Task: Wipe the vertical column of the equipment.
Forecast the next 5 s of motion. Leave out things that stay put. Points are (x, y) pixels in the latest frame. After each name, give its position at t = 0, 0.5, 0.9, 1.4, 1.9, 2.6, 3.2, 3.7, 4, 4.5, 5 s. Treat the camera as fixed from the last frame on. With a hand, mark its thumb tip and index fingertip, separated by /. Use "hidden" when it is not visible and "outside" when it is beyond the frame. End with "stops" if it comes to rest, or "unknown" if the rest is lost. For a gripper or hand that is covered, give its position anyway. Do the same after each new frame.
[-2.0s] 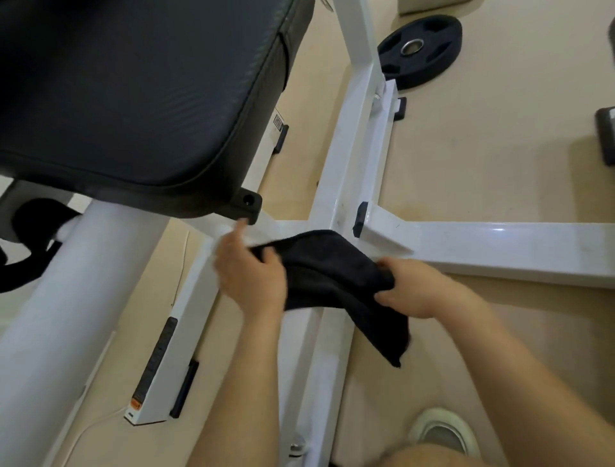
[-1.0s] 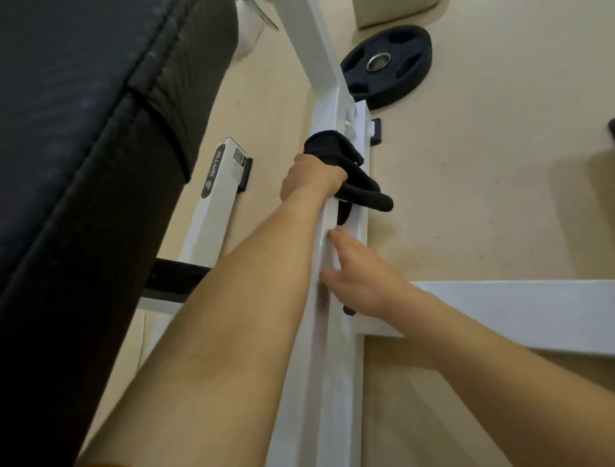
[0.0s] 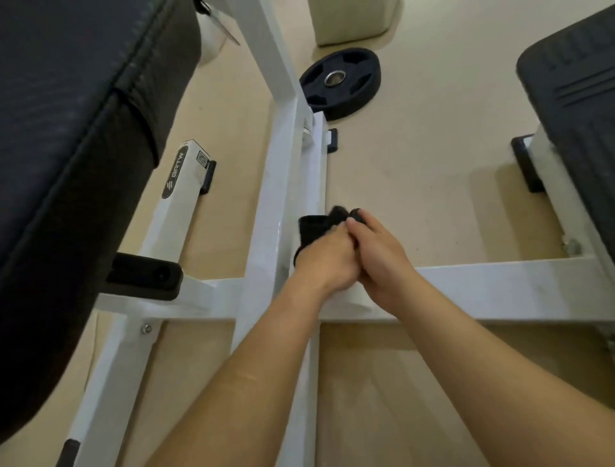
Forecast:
black cleaning cloth: (325, 229) (452, 264) (470, 270) (398, 264) (503, 294) (444, 288) (475, 295) (439, 301) (460, 317) hidden hidden
left hand: (359, 252)/(358, 238) (473, 320)/(479, 268) (504, 322)/(533, 272) (426, 313)/(418, 251) (413, 340)/(442, 332) (445, 317)/(424, 265) (425, 299)/(424, 256) (424, 312)/(416, 268) (431, 318)/(451, 293) unknown
right hand: (349, 228)/(349, 216) (481, 297)/(489, 259) (509, 331)/(556, 280) (434, 291)/(437, 254) (418, 275)/(420, 248) (435, 257)/(441, 259) (436, 282)/(445, 247) (462, 311)/(464, 267) (473, 322)/(469, 301) unknown

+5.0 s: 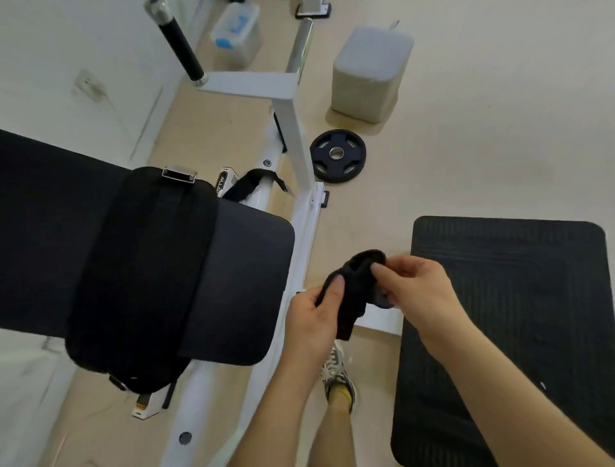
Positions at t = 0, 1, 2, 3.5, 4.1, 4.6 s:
black cleaning cloth: (357, 287) (269, 64) (229, 84) (260, 129) (217, 185) (237, 154)
black strap with metal buckle tongue: (255, 180) (255, 180) (255, 180) (257, 186) (185, 237) (240, 224)
left hand: (342, 280)/(357, 292) (239, 94)/(245, 110) (220, 80)/(210, 83) (239, 181)/(229, 171) (148, 215)/(144, 226) (222, 165)/(216, 162)
right hand: (374, 269)/(367, 271) (289, 24)/(294, 29) (221, 73)/(230, 86) (247, 114)/(247, 122) (188, 199)/(152, 203) (235, 158)/(224, 166)

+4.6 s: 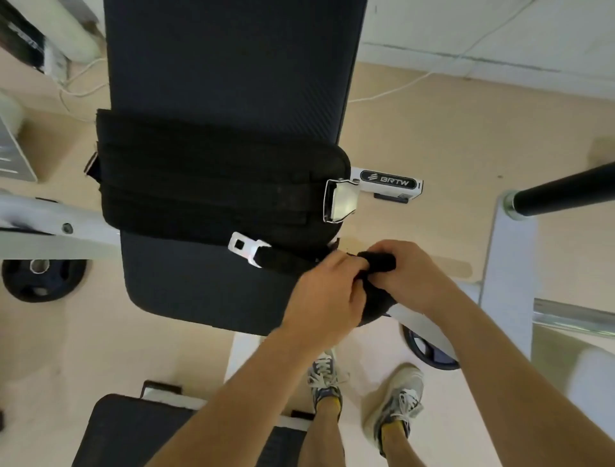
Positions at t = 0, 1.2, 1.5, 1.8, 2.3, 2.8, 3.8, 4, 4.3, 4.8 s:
black cleaning cloth: (373, 284) (394, 268) (360, 254) (405, 268) (351, 263) (339, 312) (362, 297) (368, 282) (393, 278) (412, 281)
left hand: (349, 268)/(356, 255) (373, 284)/(378, 263) (348, 287)/(349, 253) (401, 284)/(408, 257) (353, 294)/(342, 267) (336, 326)/(343, 318) (348, 301)/(351, 291) (363, 306)/(375, 280) (391, 293)/(407, 264) (414, 301)/(428, 274)
right hand: (372, 274)/(359, 258) (384, 302)/(406, 259) (354, 292)/(369, 253) (393, 300)/(420, 272) (353, 300)/(355, 262) (351, 318)/(341, 310) (367, 296)/(387, 271) (364, 295)/(376, 266) (386, 332)/(382, 310) (431, 348)/(431, 337)

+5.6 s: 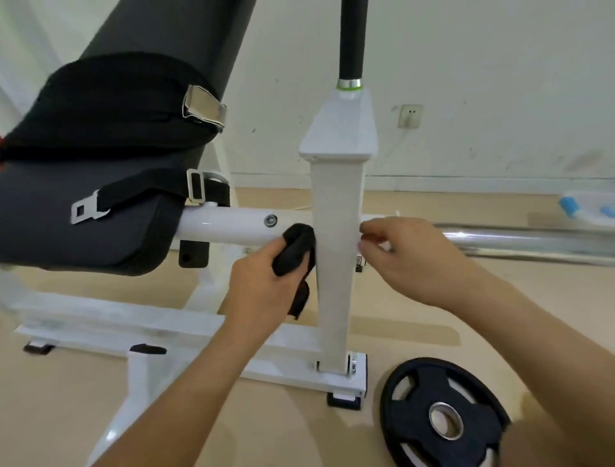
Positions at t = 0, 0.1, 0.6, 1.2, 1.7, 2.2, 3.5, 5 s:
black cleaning cloth: (296, 260) (326, 296) (379, 213) (364, 217) (367, 217) (360, 197) (307, 417) (176, 325)
left hand: (304, 253)/(307, 240) (332, 278)/(332, 262) (381, 246)/(372, 217) (381, 269)/(369, 281) (392, 255)/(388, 274) (399, 228)/(397, 197) (295, 392)/(295, 380) (186, 341)/(184, 314)
right hand: (361, 239)/(357, 242) (359, 252)/(347, 240) (389, 184)/(372, 169) (365, 224)/(360, 212) (370, 232)/(366, 222) (374, 227)/(371, 226) (310, 398)/(304, 396) (197, 335)/(205, 307)

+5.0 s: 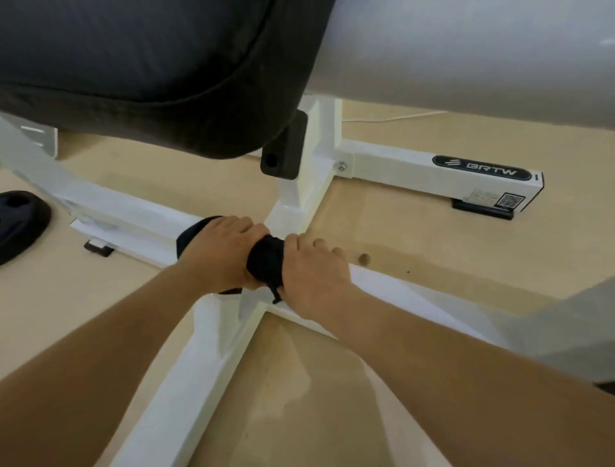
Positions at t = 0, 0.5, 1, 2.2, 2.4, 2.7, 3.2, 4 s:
black cleaning cloth: (255, 258) (355, 286) (393, 294) (384, 385) (364, 348) (354, 338) (358, 338) (336, 335)
left hand: (267, 282)/(265, 244) (395, 323)/(400, 279) (453, 332)/(442, 306) (330, 354)/(324, 354) (319, 334)/(324, 335) (355, 372)/(347, 328) (352, 350)/(354, 311) (317, 308)/(308, 311)
right hand: (285, 279)/(298, 240) (408, 319)/(429, 269) (457, 326)/(472, 278) (452, 362)/(440, 351) (417, 392)/(399, 367) (362, 378)/(368, 327) (380, 376)/(377, 327) (376, 374)/(359, 359)

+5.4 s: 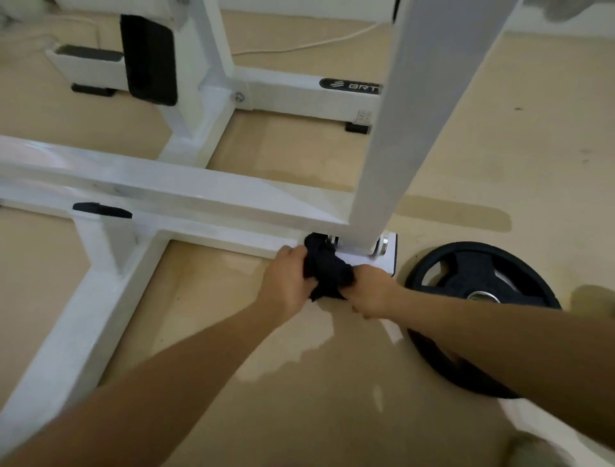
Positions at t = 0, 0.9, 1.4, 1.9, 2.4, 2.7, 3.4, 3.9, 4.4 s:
black cleaning cloth: (327, 268) (395, 238) (398, 227) (401, 251) (404, 252) (402, 248) (380, 288) (289, 276) (259, 263)
left hand: (307, 268)/(300, 261) (402, 280)/(397, 253) (392, 282)/(384, 257) (373, 311)/(380, 305) (396, 282)/(401, 283) (392, 289)/(393, 276) (367, 292)/(369, 277) (269, 307)/(283, 298) (247, 256)/(251, 253)
right hand: (341, 280)/(344, 290) (401, 226)/(404, 223) (377, 260)/(377, 219) (396, 267)/(392, 251) (400, 274)/(382, 247) (373, 255)/(377, 217) (380, 292)/(375, 289) (313, 285)/(290, 247) (275, 286)/(256, 242)

